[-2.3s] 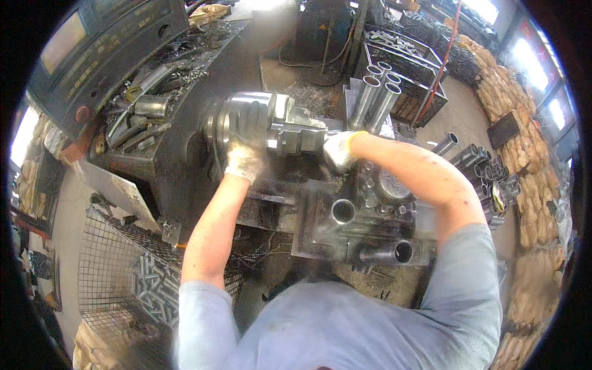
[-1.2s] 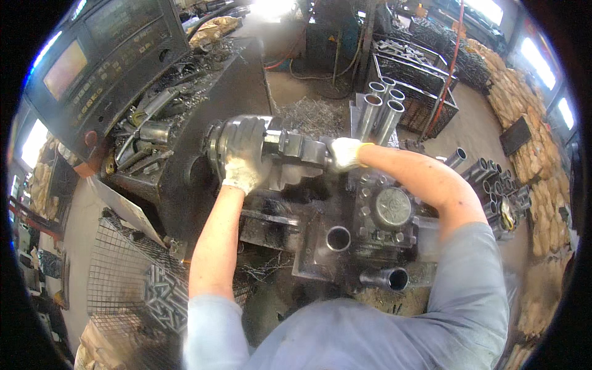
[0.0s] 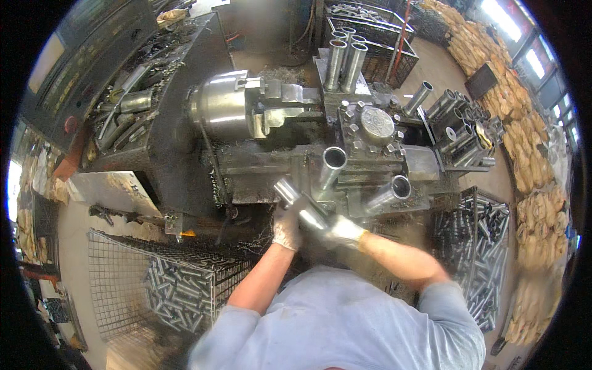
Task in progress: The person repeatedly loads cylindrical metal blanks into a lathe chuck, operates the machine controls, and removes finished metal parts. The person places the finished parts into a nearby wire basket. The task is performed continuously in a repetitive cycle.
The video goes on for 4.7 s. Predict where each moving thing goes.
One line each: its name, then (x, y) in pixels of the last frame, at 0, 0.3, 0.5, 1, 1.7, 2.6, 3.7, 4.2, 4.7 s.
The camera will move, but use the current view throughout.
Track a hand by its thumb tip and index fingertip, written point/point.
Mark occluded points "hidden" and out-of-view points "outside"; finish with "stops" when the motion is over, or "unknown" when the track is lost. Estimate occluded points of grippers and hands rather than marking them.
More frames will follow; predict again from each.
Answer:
flared steel tube: (310, 212) (322, 219) (407, 220) (383, 189) stops
flared steel tube: (388, 195) (388, 195) (388, 195) (313, 225) (278, 205) (319, 100) (314, 98) stops
steel split sleeve half: (288, 196) (293, 220) (294, 225) (281, 210) (270, 203) hidden hidden hidden hidden
steel split sleeve half: hidden (316, 197) (316, 197) (316, 197) (291, 199) hidden hidden hidden hidden
left hand: (301, 200)/(298, 195) (281, 198)/(296, 196) (308, 212)/(299, 198) (297, 214)/(289, 202) (244, 195)/(269, 183) (269, 206)/(268, 200) (174, 245)/(181, 240) (108, 104)/(91, 92) (248, 228)/(240, 217)
right hand: (313, 237)/(315, 225) (327, 246)/(323, 228) (385, 237)/(385, 205) (363, 209)/(373, 197) (294, 230)/(298, 209) (335, 111)/(326, 98) (326, 101)/(322, 85) (435, 173)/(437, 166) (411, 213)/(412, 196)

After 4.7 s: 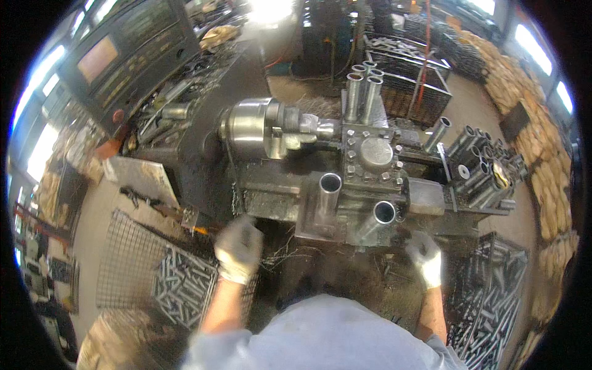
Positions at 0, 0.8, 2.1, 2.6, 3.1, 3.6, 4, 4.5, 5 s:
flared steel tube: (376, 220) outside outside stops
left hand: (250, 233)/(246, 222) outside outside unknown
right hand: (410, 248)/(415, 231) outside/(251, 369) unknown

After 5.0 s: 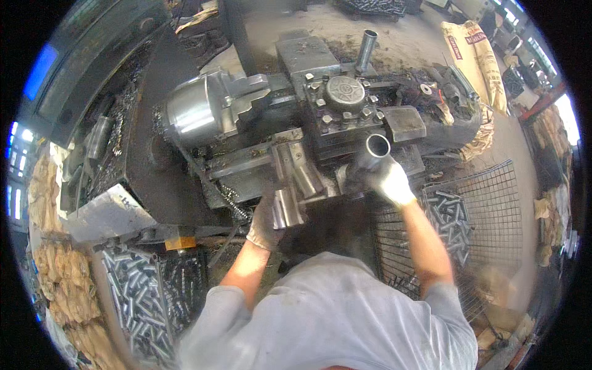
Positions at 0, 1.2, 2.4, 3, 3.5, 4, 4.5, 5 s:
flared steel tube: (369, 157) (283, 61) (275, 83) (275, 83) hidden hidden hidden hidden
left hand: (260, 185)/(290, 187) (253, 183)/(247, 173) (168, 238)/(152, 237) (165, 77)/(152, 60) outside (441, 368)/(446, 359) (433, 369)/outside outside
right hand: (362, 176)/(372, 151) (311, 60)/(305, 53) (324, 112)/(315, 94) (323, 217)/(312, 201) (275, 300)/(267, 296) outside outside outside

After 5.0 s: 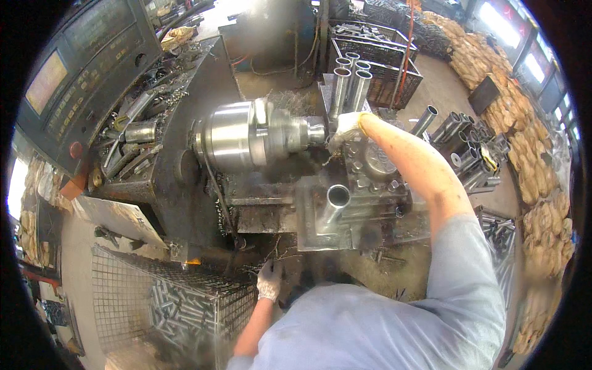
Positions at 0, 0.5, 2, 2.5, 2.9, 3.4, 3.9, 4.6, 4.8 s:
flared steel tube: (316, 131) (316, 131) (315, 248) (337, 258) (385, 236) stops
flared steel tube: (333, 207) (333, 207) (333, 207) (333, 207) (330, 201) (265, 248) (315, 234) (324, 138) (320, 137)
steel split sleeve half: hidden hidden (294, 234) (294, 265) (275, 255) (250, 241) (305, 232) hidden hidden
steel split sleeve half: hidden hidden hidden (320, 243) (320, 243) (315, 239) (325, 226) hidden hidden
left hand: (278, 263)/(276, 266) (262, 275)/(259, 277) (315, 240)/(311, 235) (283, 246)/(295, 245) (341, 211)/(321, 185) (232, 229)/(262, 224) (293, 210)/(309, 208) (247, 266)/(245, 261) (203, 279)/(213, 281)
right hand: (331, 151)/(341, 143) (331, 93)/(334, 81) (313, 267)/(316, 253) (341, 278)/(336, 255) (379, 254)/(386, 245) (315, 249)/(315, 237) (307, 257)/(316, 231) (339, 155)/(333, 141) (332, 157)/(324, 137)

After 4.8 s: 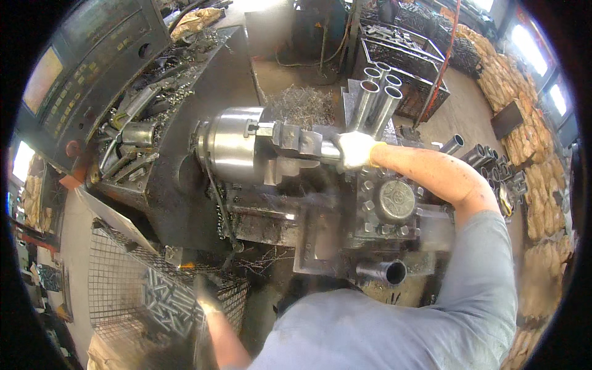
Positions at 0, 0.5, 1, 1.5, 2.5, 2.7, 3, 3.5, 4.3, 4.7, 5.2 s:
flared steel tube: (381, 272) (381, 272) (381, 272) (381, 272) outside outside outside outside stops
left hand: (195, 274)/(205, 277) (174, 266)/(182, 266) (130, 204)/(118, 194) (187, 229)/(179, 216) outside outside outside outside outside unknown
right hand: (342, 172)/(338, 148) (331, 161)/(326, 137) (447, 228)/(454, 213) (426, 283)/(434, 268) outside outside outside unknown

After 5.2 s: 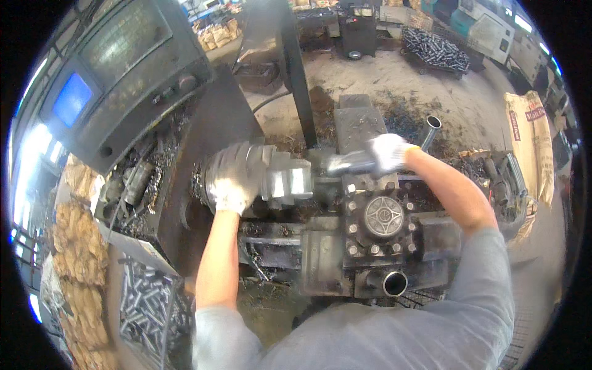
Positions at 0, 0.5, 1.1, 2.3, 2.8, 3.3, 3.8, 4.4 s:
flared steel tube: (359, 163) (329, 224) (401, 318) hidden hidden hidden hidden hidden
flared steel tube: (384, 283) (384, 283) (384, 283) (267, 249) (335, 167) (322, 166) (329, 161) (310, 176)
steel split sleeve half: hidden (310, 204) (301, 288) (270, 242) hidden hidden hidden hidden
steel split sleeve half: hidden hidden (327, 263) (290, 239) hidden hidden hidden hidden
left hand: (258, 161)/(251, 146) (309, 233)/(293, 196) (283, 261)/(307, 267) (269, 248)/(263, 220) (256, 173)/(255, 133) (226, 284)/(237, 282) (199, 290)/(206, 287) (176, 120)/(154, 98)
right hand: (378, 175)/(371, 154) (341, 253)/(366, 204) (402, 342)/(415, 325) (268, 266)/(288, 238) (360, 168)/(350, 154) (330, 186)/(330, 167) (332, 174)/(326, 150) (326, 303)/(322, 282)

